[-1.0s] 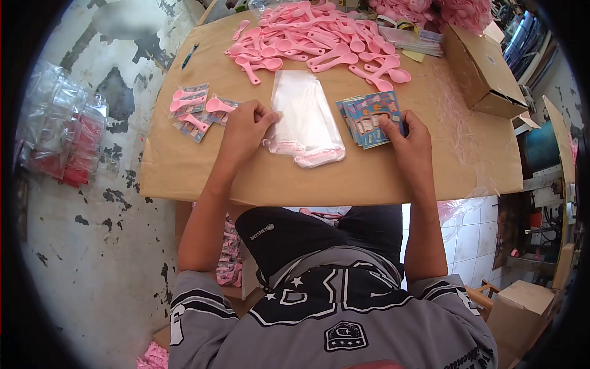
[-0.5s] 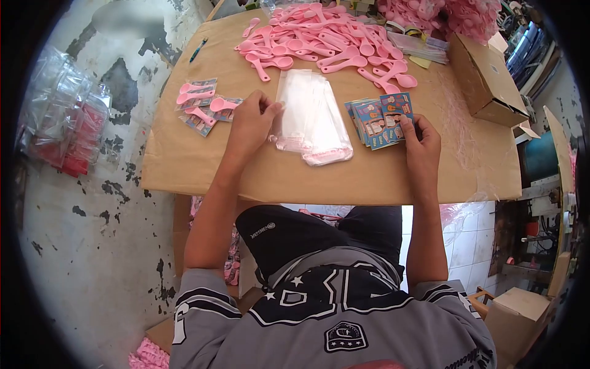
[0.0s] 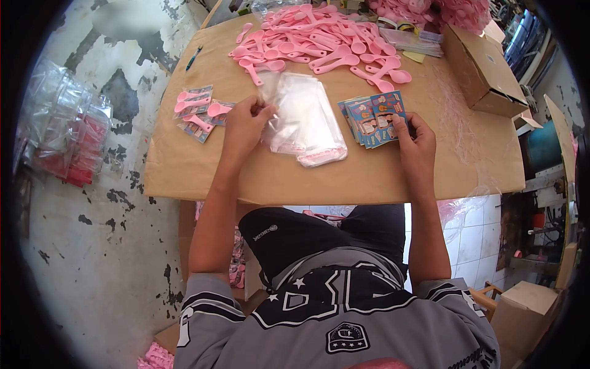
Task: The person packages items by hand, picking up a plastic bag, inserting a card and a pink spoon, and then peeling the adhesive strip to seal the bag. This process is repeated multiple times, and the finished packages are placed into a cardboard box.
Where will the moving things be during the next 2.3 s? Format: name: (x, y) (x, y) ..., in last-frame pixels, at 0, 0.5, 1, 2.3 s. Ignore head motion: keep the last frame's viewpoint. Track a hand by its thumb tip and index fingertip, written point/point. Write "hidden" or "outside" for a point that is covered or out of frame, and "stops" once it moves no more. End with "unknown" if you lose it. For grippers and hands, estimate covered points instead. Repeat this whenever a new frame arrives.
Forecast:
clear plastic bag: (279, 112) (272, 117) (268, 113) (271, 107)
blue printed card: (390, 114) (391, 114) (315, 120) (333, 126)
left hand: (276, 110)/(266, 113) (272, 110)/(271, 110) (270, 110)/(269, 107) (279, 102)/(277, 97)
right hand: (397, 117)/(393, 121) (397, 116)/(393, 120) (330, 119)/(331, 123) (341, 131)/(339, 130)

